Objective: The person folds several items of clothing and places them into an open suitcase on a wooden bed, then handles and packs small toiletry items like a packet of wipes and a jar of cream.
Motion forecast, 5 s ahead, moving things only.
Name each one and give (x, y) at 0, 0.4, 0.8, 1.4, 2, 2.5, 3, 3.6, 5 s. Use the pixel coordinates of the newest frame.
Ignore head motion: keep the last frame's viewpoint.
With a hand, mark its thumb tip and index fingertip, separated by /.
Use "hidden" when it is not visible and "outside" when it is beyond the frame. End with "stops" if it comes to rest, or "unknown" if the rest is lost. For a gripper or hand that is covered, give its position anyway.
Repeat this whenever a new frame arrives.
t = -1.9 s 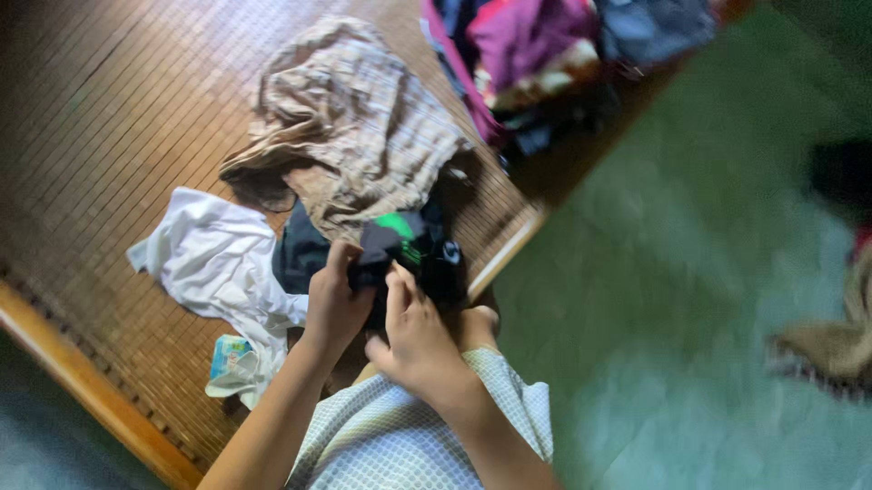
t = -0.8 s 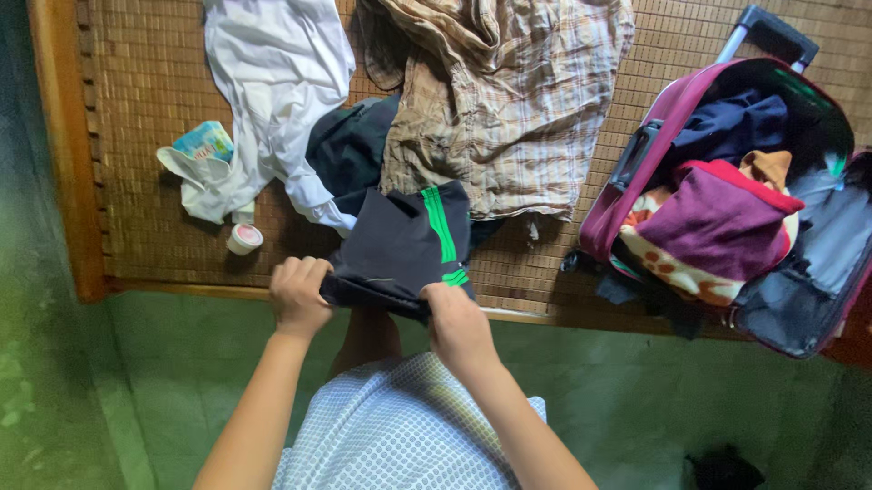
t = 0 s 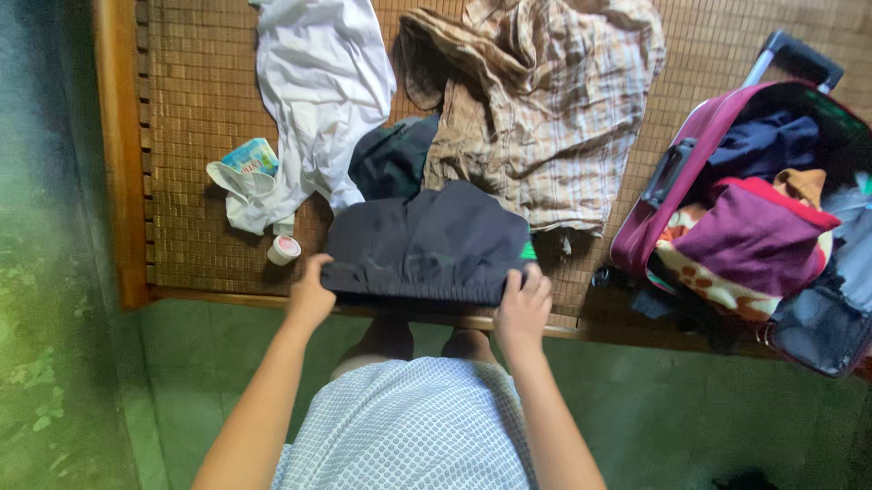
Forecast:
black shorts with green stripes: (426, 248) (400, 210) (434, 125) (454, 217) (446, 142) (448, 142) (451, 163) (573, 329) outside
left hand: (325, 291)/(329, 258) (272, 185)/(267, 132) (322, 254)/(325, 214) (363, 252)/(364, 253) (366, 184)/(340, 174) (381, 168)/(373, 162) (368, 226)/(372, 187) (457, 308)/(416, 271) outside/(500, 472)
right hand: (509, 302)/(514, 275) (542, 257)/(539, 193) (525, 287)/(518, 251) (512, 292)/(515, 291) (488, 239)/(495, 228) (475, 231)/(498, 211) (473, 202)/(494, 169) (445, 419)/(399, 390) outside/(552, 477)

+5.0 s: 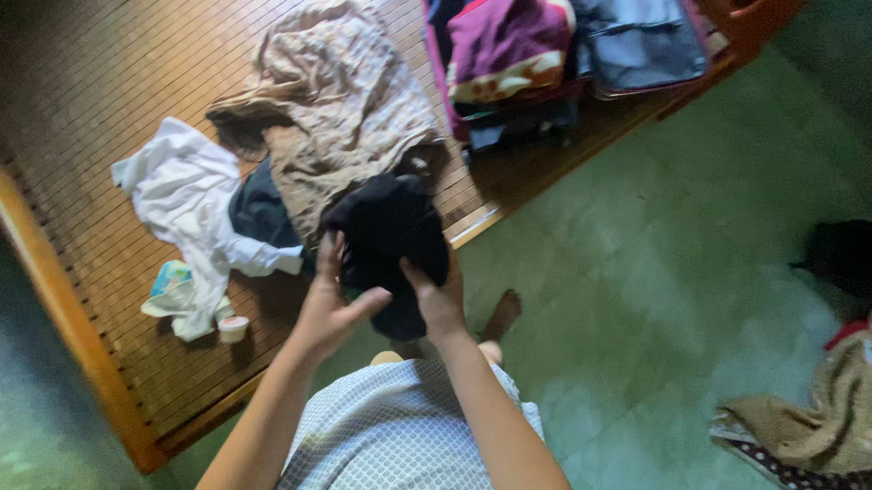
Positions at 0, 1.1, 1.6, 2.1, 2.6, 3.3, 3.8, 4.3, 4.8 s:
black shorts with green stripes: (388, 245) (513, 173) (489, 178) (488, 158) (523, 100) outside outside stops
left hand: (386, 296)/(336, 222) (521, 188)/(488, 162) (509, 179)/(514, 138) (484, 116)/(480, 82) (466, 91)/(448, 92) outside outside outside (483, 74)/(446, 49)
right hand: (403, 263)/(422, 234) (568, 188)/(605, 171) (503, 212)/(520, 163) (532, 148)/(520, 141) (555, 71)/(557, 77) (572, 8)/(561, 15) (608, 26)/(600, 31) (548, 4)/outside (483, 92)/(460, 16)

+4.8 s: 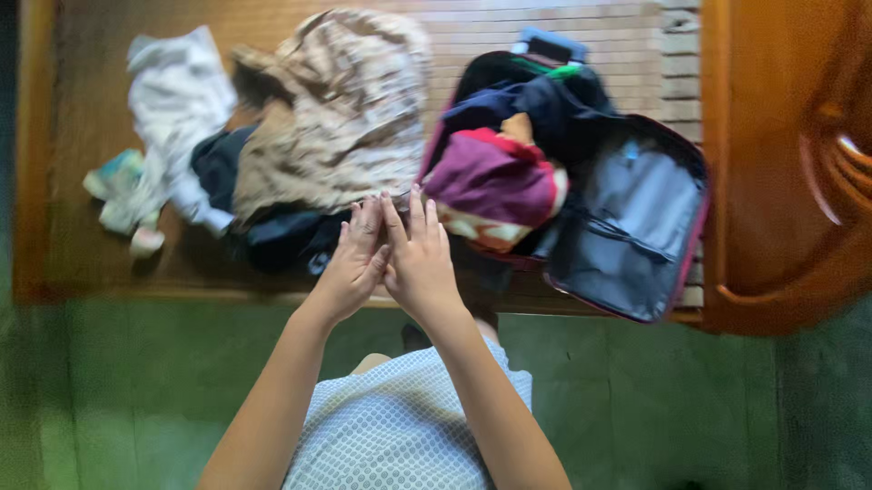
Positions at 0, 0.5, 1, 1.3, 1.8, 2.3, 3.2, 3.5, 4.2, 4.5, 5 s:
tan plaid shirt: (341, 116) (341, 116) (341, 116) (341, 116) (341, 116) (341, 116) (341, 116) (341, 116) (307, 156) (295, 163) (264, 173)
left hand: (389, 252)/(377, 202) (206, 352)/(140, 328) (190, 361)/(144, 339) (88, 383)/(42, 348) (29, 335)/(21, 317) (6, 294)/outside (225, 217)/(229, 203) (243, 215)/(251, 201) (224, 206)/(223, 211) (209, 234)/(208, 239) (126, 228)/(130, 210)
right hand: (385, 263)/(386, 197) (207, 373)/(157, 348) (180, 361)/(152, 356) (167, 327)/(143, 334) (93, 305)/(76, 304) (115, 289)/(96, 259) (242, 253)/(258, 236) (264, 251)/(280, 239) (242, 233)/(263, 210) (243, 234)/(236, 208) (252, 249)/(249, 230)

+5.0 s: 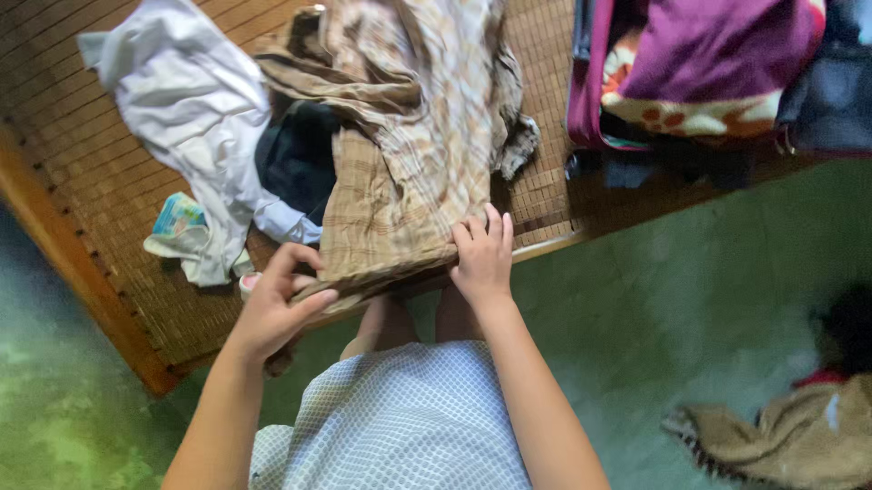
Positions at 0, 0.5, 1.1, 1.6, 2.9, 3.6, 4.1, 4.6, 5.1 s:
tan plaid shirt: (402, 150) (351, 207) (371, 181) (293, 102) (287, 194) (173, 295) (265, 299) (230, 331) (191, 294)
left hand: (330, 298)/(319, 272) (97, 479)/(81, 415) (123, 352)/(146, 332) (160, 352)/(144, 332) (168, 403)/(101, 313) outside (108, 448)/outside outside outside
right hand: (462, 257)/(455, 233) (410, 313)/(396, 313) (419, 279)/(414, 268) (333, 258)/(311, 234) (114, 440)/(72, 398) (102, 389)/(60, 355) (105, 413)/(100, 381) outside outside

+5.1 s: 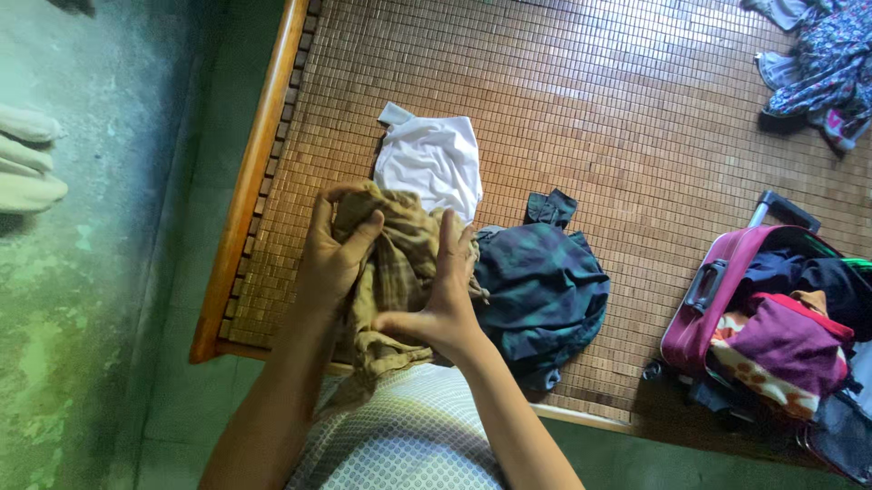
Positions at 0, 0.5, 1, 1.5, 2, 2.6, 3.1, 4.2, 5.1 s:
tan plaid shirt: (392, 272) (407, 222) (423, 276) (405, 288) (429, 252) (457, 254) (477, 239) (460, 243) (442, 253)
left hand: (379, 215)/(364, 192) (366, 219)/(355, 177) (410, 271)/(397, 213) (293, 260)/(297, 255) (390, 241)/(398, 250) (375, 247)/(366, 236) (497, 306)/(484, 261) (396, 184)/(435, 188) (447, 304)/(437, 230)
right hand: (373, 325)/(448, 218) (397, 275)/(464, 208) (449, 267)/(456, 240) (511, 255)/(509, 242) (407, 312)/(417, 257) (559, 248)/(548, 234) (499, 288)/(499, 248) (474, 283)/(493, 257) (507, 201)/(485, 197)

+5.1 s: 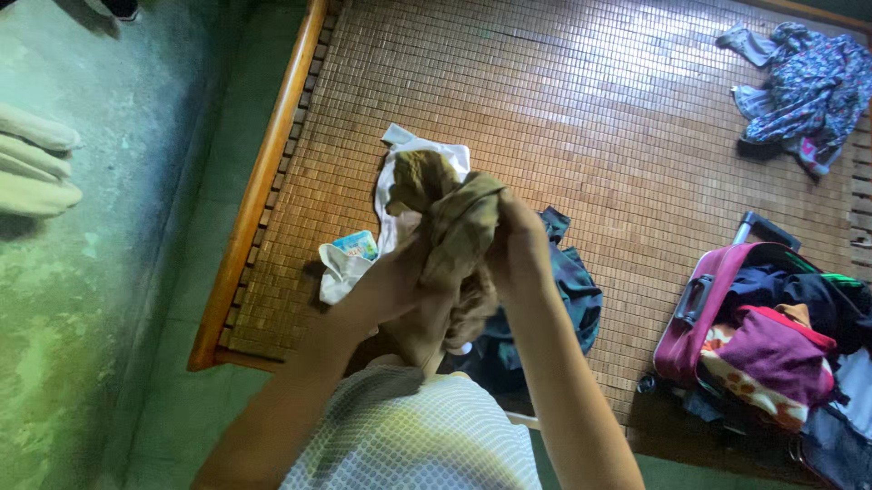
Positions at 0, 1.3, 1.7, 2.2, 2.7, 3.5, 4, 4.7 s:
tan plaid shirt: (443, 245) (451, 226) (463, 241) (441, 263) (492, 142) (474, 174) (445, 239) (414, 198)
left hand: (447, 294)/(438, 224) (408, 226)/(411, 205) (396, 220)/(386, 203) (366, 281)/(373, 273) (353, 147)/(357, 122) (358, 167)/(360, 142) (450, 308)/(446, 297) (386, 219)/(393, 205)
right hand: (505, 194)/(484, 192) (517, 250)/(513, 229) (553, 254)/(559, 241) (509, 343)/(501, 332) (598, 256)/(622, 232) (598, 232)/(607, 211) (435, 284)/(439, 273) (423, 258)/(448, 213)

